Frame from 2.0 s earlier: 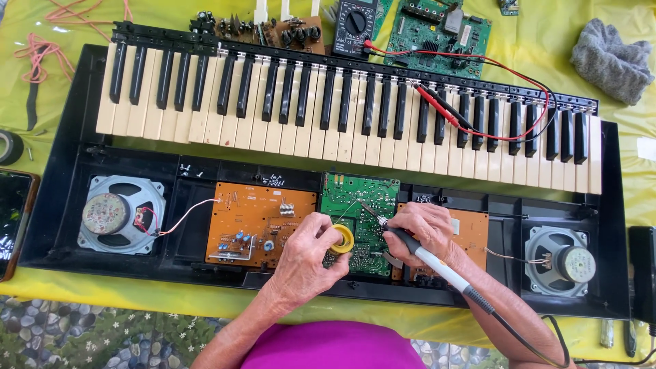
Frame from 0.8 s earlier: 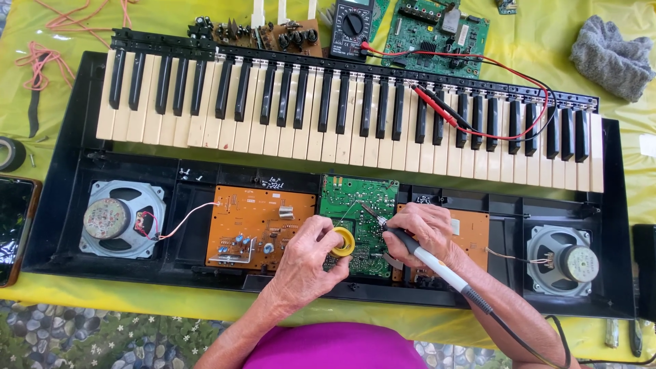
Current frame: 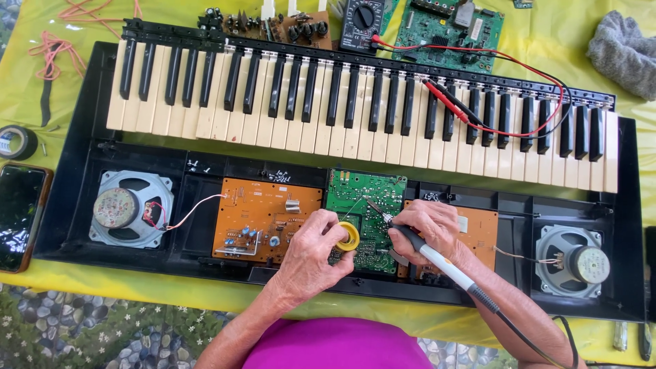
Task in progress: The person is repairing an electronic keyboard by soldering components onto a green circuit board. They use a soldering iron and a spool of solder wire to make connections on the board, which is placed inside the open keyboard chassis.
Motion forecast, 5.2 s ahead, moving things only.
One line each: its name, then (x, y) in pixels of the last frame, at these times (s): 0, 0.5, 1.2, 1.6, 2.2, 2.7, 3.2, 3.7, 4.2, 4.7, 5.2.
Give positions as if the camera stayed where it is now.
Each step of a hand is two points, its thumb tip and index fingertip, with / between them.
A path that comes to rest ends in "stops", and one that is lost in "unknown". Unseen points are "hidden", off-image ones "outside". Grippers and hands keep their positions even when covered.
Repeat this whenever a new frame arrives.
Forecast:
yellow spool of solder wire: (345, 237) (345, 236) (346, 237) (348, 238) (354, 250) stops
grey and white soldering iron: (434, 256) (434, 257) (437, 259) (450, 260) (454, 263) stops
left hand: (351, 248)/(343, 243) (349, 248)/(343, 241) (350, 248)/(345, 242) (351, 250)/(347, 244) (354, 261)/(352, 250) (355, 257)/(352, 247) (354, 257)/(351, 248) (355, 257)/(351, 248) (351, 260)/(349, 251) stops
right hand: (392, 229)/(394, 220) (391, 231)/(393, 222) (394, 229)/(394, 222) (405, 229)/(404, 225) (413, 230)/(415, 231) (410, 232)/(415, 234) (412, 231)/(416, 232) (411, 232)/(415, 233) stops

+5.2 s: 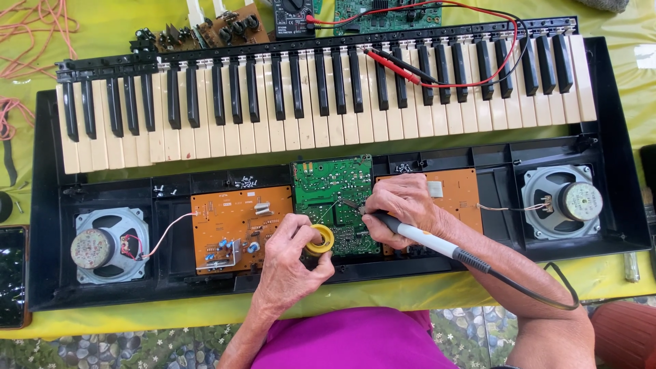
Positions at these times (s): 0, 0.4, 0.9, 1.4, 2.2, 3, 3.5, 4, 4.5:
yellow spool of solder wire: (320, 240) (320, 240) (320, 242) (319, 242) (323, 244) (318, 248) (302, 244) (310, 248) (293, 258)
grey and white soldering iron: (415, 235) (416, 235) (415, 235) (414, 236) (419, 235) (415, 237) outside outside (403, 273)
left hand: (322, 251)/(316, 243) (324, 251)/(316, 244) (323, 252)/(316, 246) (324, 253)/(315, 245) (326, 256)/(321, 245) (322, 259)/(315, 251) (309, 251)/(302, 245) (317, 255)/(312, 246) (301, 266)/(292, 260)
right hand: (366, 212)/(373, 214) (367, 213)/(374, 215) (367, 214)/(374, 215) (367, 215)/(372, 218) (372, 212)/(378, 216) (365, 217)/(372, 218) (582, 163)/(585, 182) outside (356, 255)/(362, 233)

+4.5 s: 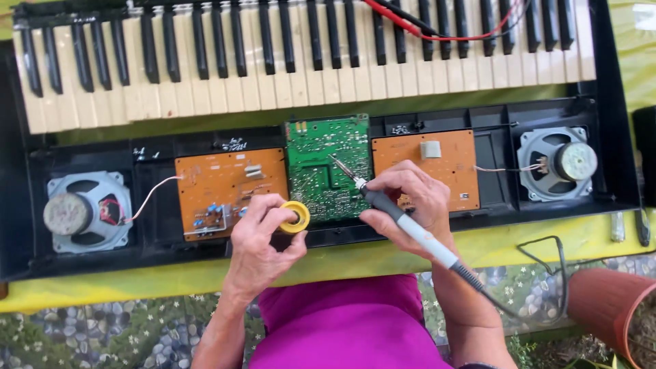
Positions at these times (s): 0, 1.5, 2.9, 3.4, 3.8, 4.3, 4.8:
grey and white soldering iron: (410, 227) (379, 237) (375, 236) (373, 236) (378, 239) stops
right hand: (361, 211)/(367, 187) (339, 208)/(340, 197) (338, 209)/(339, 196) (336, 210)/(337, 197) (341, 216)/(344, 201) (338, 212)/(341, 199) (340, 210)/(341, 199)

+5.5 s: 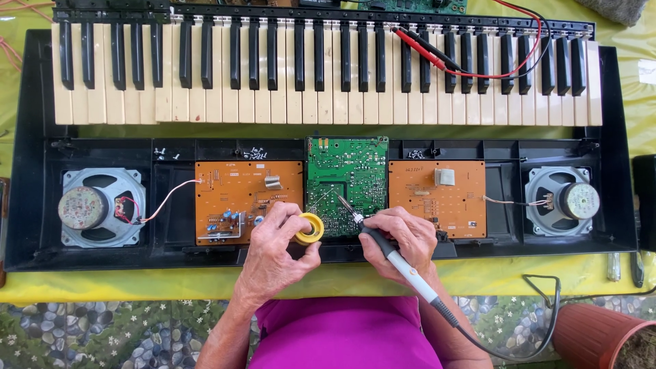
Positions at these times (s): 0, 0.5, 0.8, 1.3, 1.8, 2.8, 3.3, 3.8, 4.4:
yellow spool of solder wire: (309, 229) (308, 230) (309, 232) (308, 235) (308, 241) (300, 223) (292, 218) (294, 214) (294, 224)
grey and white soldering iron: (399, 261) (394, 260) (396, 262) (397, 264) (403, 267) (379, 233) (389, 242) (405, 244) (391, 249)
left hand: (314, 239)/(308, 233) (314, 242)/(307, 235) (311, 245)/(308, 234) (311, 248)/(308, 237) (310, 253)/(308, 243) (308, 239)/(300, 226) (299, 228)/(292, 221) (299, 228)/(294, 216) (298, 236)/(294, 225)
right hand: (361, 232)/(363, 221) (359, 231)/(361, 222) (361, 233)/(366, 227) (362, 234)/(366, 228) (365, 238)/(370, 232) (361, 223)/(363, 222) (355, 224)/(362, 215) (367, 221)/(371, 208) (352, 220)/(358, 212)

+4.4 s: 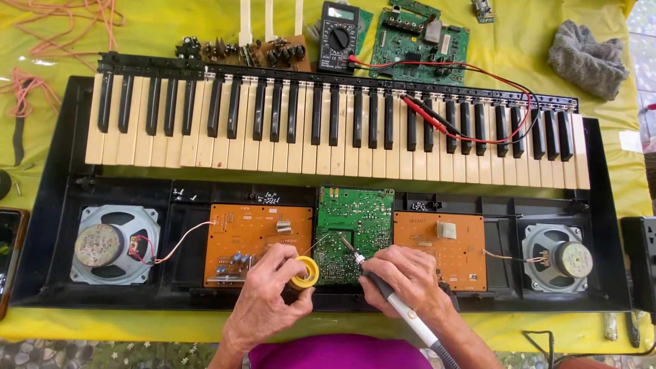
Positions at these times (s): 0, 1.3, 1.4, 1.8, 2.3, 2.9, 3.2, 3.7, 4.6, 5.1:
yellow spool of solder wire: (303, 273) (305, 274) (305, 274) (303, 276) (304, 277) (305, 280) (305, 281) (306, 285) (310, 282) (306, 294)
grey and white soldering iron: (398, 304) (392, 306) (392, 306) (395, 307) (393, 308) (396, 308) (401, 311) (403, 316) (407, 316) (409, 325)
left hand: (306, 284)/(304, 274) (304, 284)/(306, 275) (303, 285)/(305, 275) (304, 288)/(304, 278) (305, 291)/(303, 280) (307, 295)/(303, 283) (307, 296)/(303, 285) (307, 301)/(303, 290) (310, 296)/(309, 284) (307, 309)/(305, 296)
right hand: (360, 274)/(367, 266) (355, 280)/(360, 271) (355, 280)/(360, 270) (358, 281)/(363, 272) (357, 283)/(362, 273) (362, 281)/(366, 276) (365, 284)/(369, 278) (366, 287)/(370, 284) (370, 286)/(374, 282) (370, 297)/(374, 292)

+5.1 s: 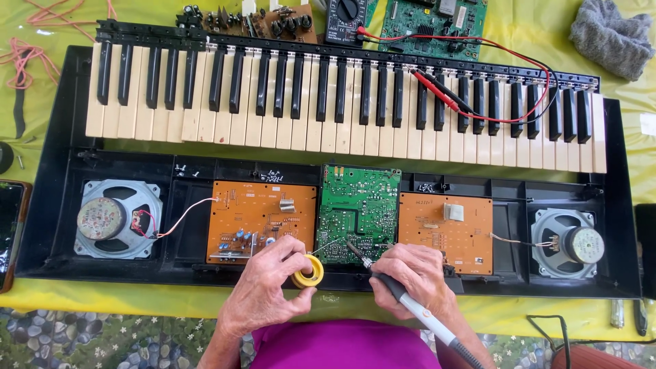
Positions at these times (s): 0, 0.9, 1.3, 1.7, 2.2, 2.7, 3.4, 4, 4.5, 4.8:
yellow spool of solder wire: (308, 272) (302, 270) (298, 272) stops
grey and white soldering iron: (411, 303) (401, 304) (396, 303) (397, 303) (391, 303) stops
left hand: (308, 287)/(306, 273) (302, 283)/(302, 272) (297, 284)/(297, 274) stops
right hand: (372, 275)/(376, 271) (362, 276)/(365, 269) (356, 276)/(361, 268) (356, 275)/(361, 265) (351, 276)/(356, 265) stops

